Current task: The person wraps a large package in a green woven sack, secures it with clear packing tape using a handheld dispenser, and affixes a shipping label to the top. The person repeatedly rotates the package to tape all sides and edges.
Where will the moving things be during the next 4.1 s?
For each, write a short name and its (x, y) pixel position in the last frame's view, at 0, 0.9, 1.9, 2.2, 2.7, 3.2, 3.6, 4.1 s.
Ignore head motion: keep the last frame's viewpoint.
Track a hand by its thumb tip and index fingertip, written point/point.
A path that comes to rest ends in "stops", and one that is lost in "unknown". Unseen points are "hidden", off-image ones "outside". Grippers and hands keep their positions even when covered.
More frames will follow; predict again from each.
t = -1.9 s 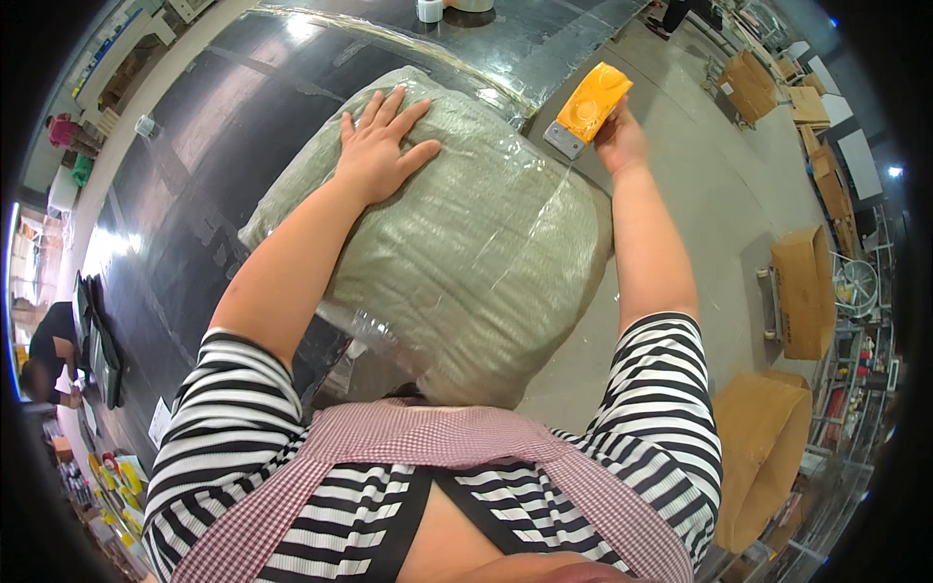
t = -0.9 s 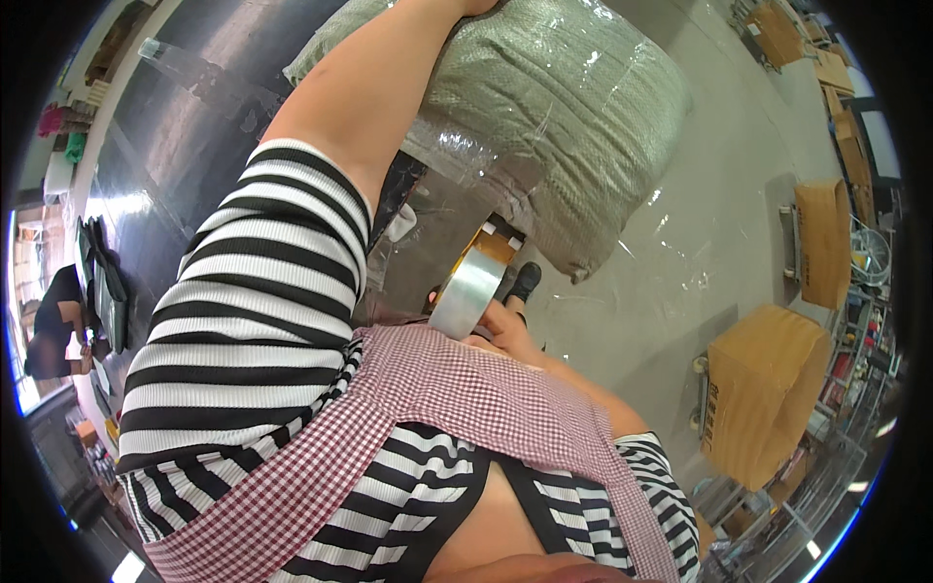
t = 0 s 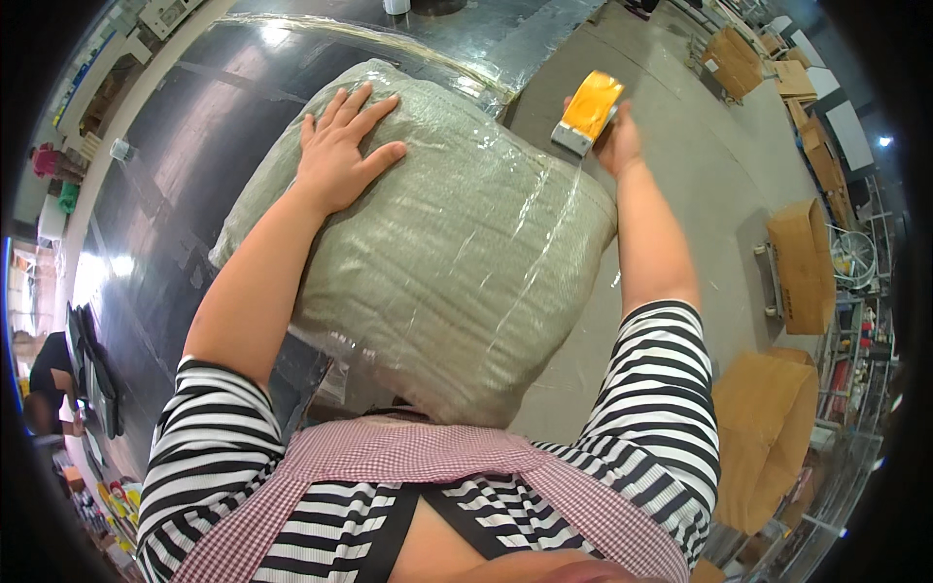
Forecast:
green woven sack package: (430, 240) (426, 213) (422, 255) (431, 228) (429, 254) (431, 244) stops
orange tape dispenser with clear tape: (588, 112) (430, 534) (450, 473) (454, 461) (423, 486) (519, 468) (686, 135) hidden
left hand: (397, 149)/(388, 102) (409, 129)/(393, 85) (390, 130)/(378, 89) (403, 121)/(386, 80) (411, 120)/(396, 79) (412, 120)/(397, 80) (403, 126)/(390, 89) (386, 133)/(374, 95)
right hand: (621, 101)/(577, 95) (475, 580)/(435, 486) (473, 376)/(453, 367) (452, 499)/(444, 446) (411, 530)/(411, 474) (600, 504)/(541, 388) (761, 105)/(697, 82) (585, 201)/(557, 195)

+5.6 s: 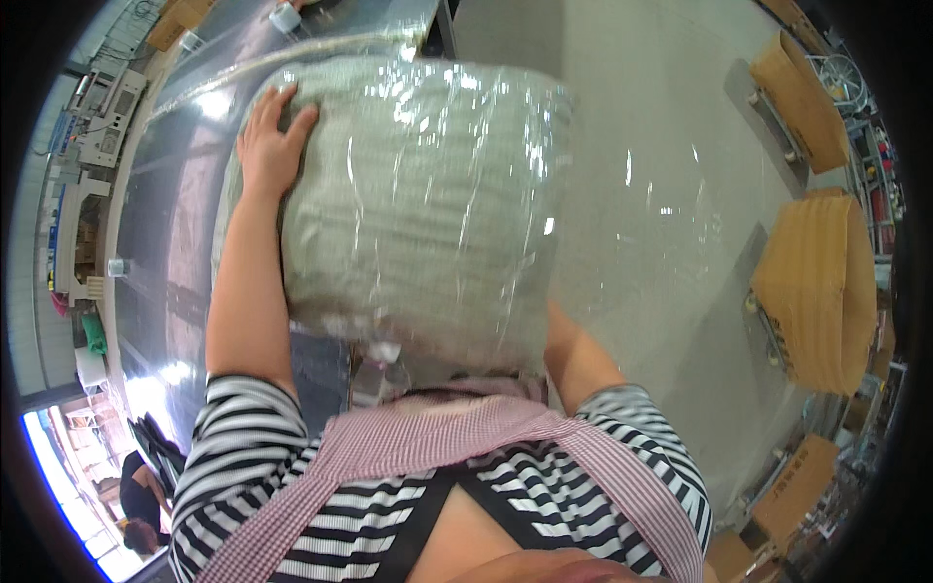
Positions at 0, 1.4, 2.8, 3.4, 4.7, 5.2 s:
green woven sack package: (401, 211) (392, 211) (416, 188) (242, 258) (237, 276) (237, 276)
orange tape dispenser with clear tape: hidden (521, 30) hidden (383, 237) (405, 187) (382, 277)
left hand: (311, 112)/(289, 87) (307, 124)/(289, 100) (250, 162)/(264, 180) (134, 182)/(128, 164) (422, 237)/(340, 239) (339, 333)/(343, 320)
right hand: (524, 244)/(498, 241) (522, 82)/outside (566, 258)/(555, 225) (420, 259)/(398, 226) (440, 168)/(386, 176) (440, 242)/(374, 271)

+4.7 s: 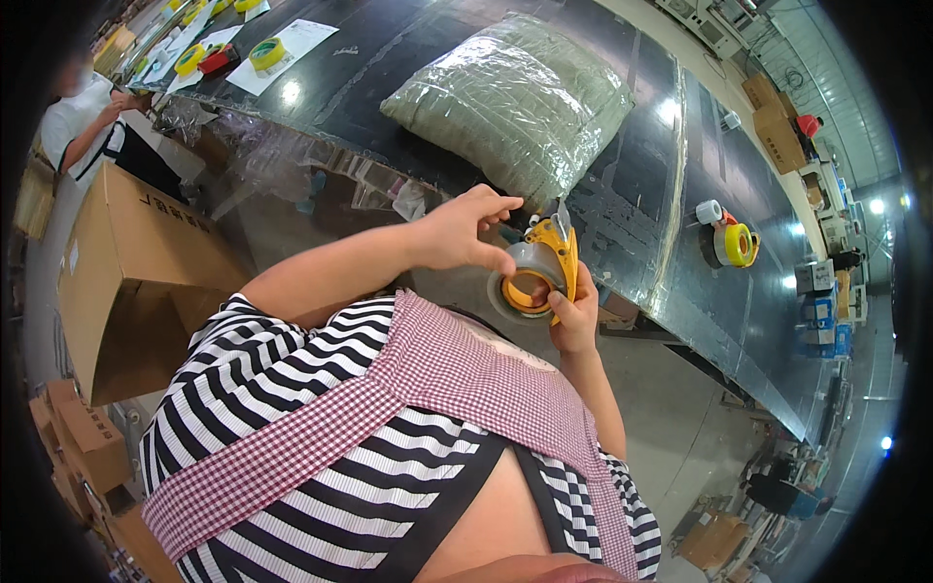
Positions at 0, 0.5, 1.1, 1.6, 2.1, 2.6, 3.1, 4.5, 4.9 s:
orange tape dispenser with clear tape: (539, 268) (486, 234) (617, 276) (601, 235) (654, 236) (539, 274) (582, 313) (595, 232) (675, 251)
left hand: (508, 271)/(521, 215) (457, 190)/(465, 195) (384, 82)/(386, 83) (449, 83)/(452, 77) (558, 247)/(560, 215) (519, 208)/(532, 220) (362, 111)/(366, 110) (524, 238)/(551, 224) (519, 238)/(543, 218)
right hand: (545, 295)/(551, 257) (495, 279)/(495, 232) (623, 316)/(627, 261) (602, 265)/(599, 215) (650, 269)/(675, 231) (536, 317)/(554, 275) (579, 343)/(575, 302) (593, 254)/(591, 217) (658, 280)/(694, 249)

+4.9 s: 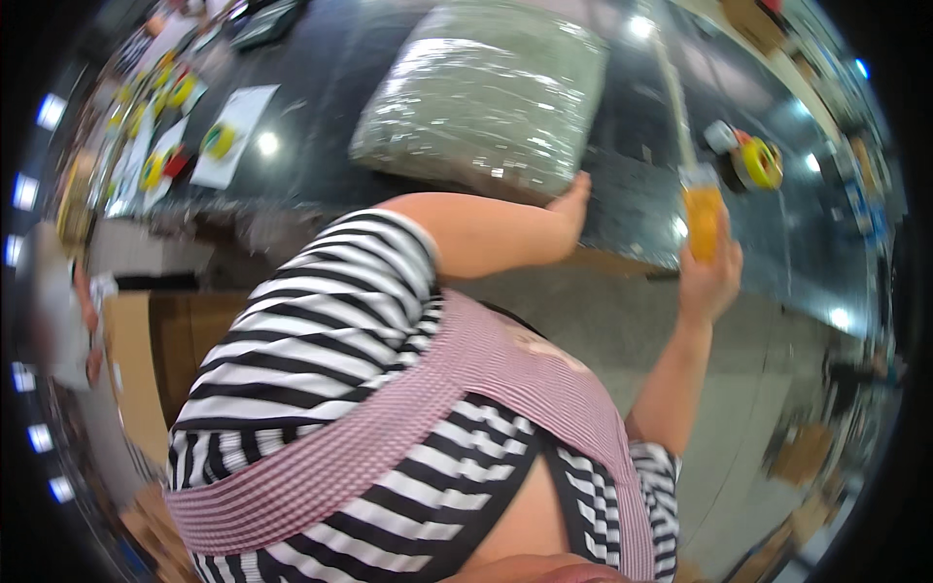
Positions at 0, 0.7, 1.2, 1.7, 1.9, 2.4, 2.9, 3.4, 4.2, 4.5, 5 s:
orange tape dispenser with clear tape: (701, 213) (655, 292) (627, 281) (514, 289) (504, 292) (602, 283) (641, 271) (630, 234) (624, 205) (718, 152) (668, 254)
left hand: (537, 240)/(554, 209) (505, 225)/(542, 176) (422, 170)/(436, 104) (445, 240)/(479, 233) (456, 252)/(477, 244) (350, 183)/(348, 174) (346, 133)/(336, 121) (404, 121)/(405, 105) (548, 238)/(559, 215) (555, 240)/(558, 218) (571, 212)/(588, 177)
right hand: (690, 247)/(721, 207) (644, 317)/(684, 285) (617, 310)/(658, 273) (531, 327)/(521, 299) (522, 326)/(508, 300) (605, 316)/(589, 288) (642, 304)/(626, 271) (628, 269)/(611, 230) (612, 237)/(606, 200) (683, 174)/(725, 151) (664, 268)/(697, 252)

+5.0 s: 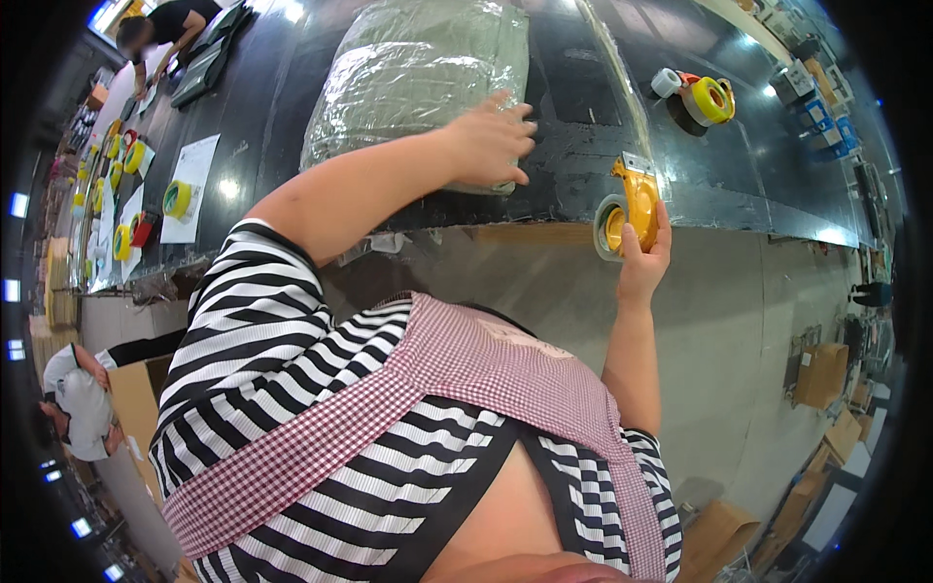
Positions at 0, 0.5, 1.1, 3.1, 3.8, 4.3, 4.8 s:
green woven sack package: (423, 87) (423, 87) (423, 87) (423, 87) (457, 106) (448, 155) (448, 155)
orange tape dispenser with clear tape: (630, 210) (609, 221) (591, 234) (657, 55) (587, 140) (527, 159) (490, 131)
left hand: (521, 191)/(532, 151) (490, 247)/(503, 232) (432, 230)/(446, 205) (611, 37)/(618, 41) (382, 123)/(362, 123) (435, 99)/(458, 130) (374, 120)/(383, 124)
right hand: (629, 224)/(659, 201) (628, 234)/(645, 208) (611, 245)/(631, 216) (677, 79)/(661, 54) (602, 159)/(585, 143) (568, 194)/(561, 150) (559, 153)/(503, 96)

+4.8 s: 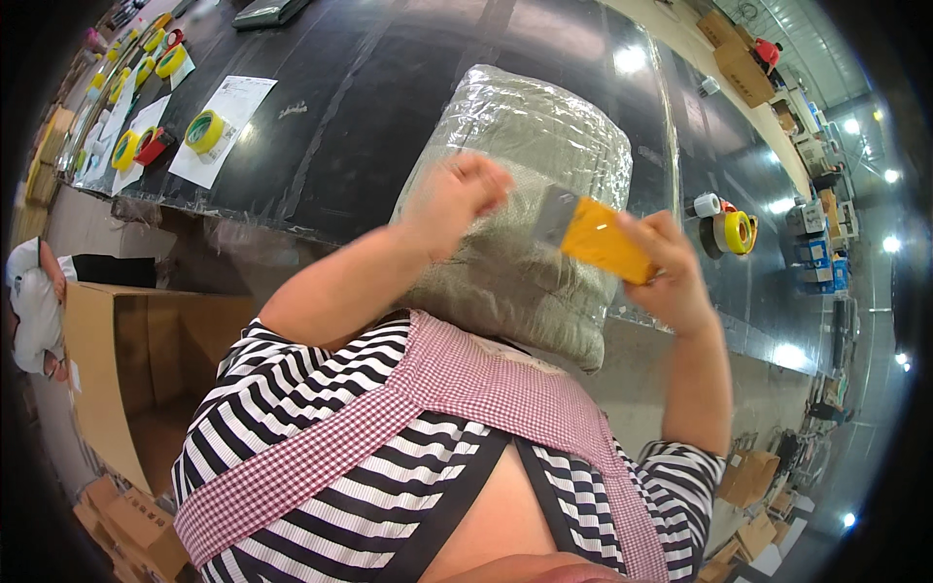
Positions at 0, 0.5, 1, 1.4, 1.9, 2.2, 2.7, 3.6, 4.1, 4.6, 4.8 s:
green woven sack package: (518, 219) (518, 219) (518, 219) (518, 219) (517, 210) (525, 221) (519, 289) (527, 316) (539, 324) (516, 321) (512, 322)
orange tape dispenser with clear tape: (598, 238) (690, 253) (641, 257) (642, 263) (639, 254) (660, 276) (650, 353) (641, 363) (631, 340) (448, 310) (386, 298)
left hand: (494, 171)/(499, 179) (393, 118)/(393, 130) (412, 153)/(414, 165) (396, 163)/(397, 167) (419, 205)/(417, 218) (460, 259)/(431, 244) (437, 341)/(417, 306) (572, 254)/(601, 229) (561, 258)/(591, 222) (553, 250)/(595, 220) (567, 262)/(605, 228)
right hand: (638, 275)/(627, 217) (712, 282)/(702, 235) (657, 281)/(657, 241) (637, 305)/(644, 293) (643, 258)/(634, 250) (658, 279)/(651, 266) (647, 351)/(632, 336) (642, 365)/(636, 353) (597, 358)/(621, 347) (436, 330)/(458, 325) (360, 306)/(382, 299)

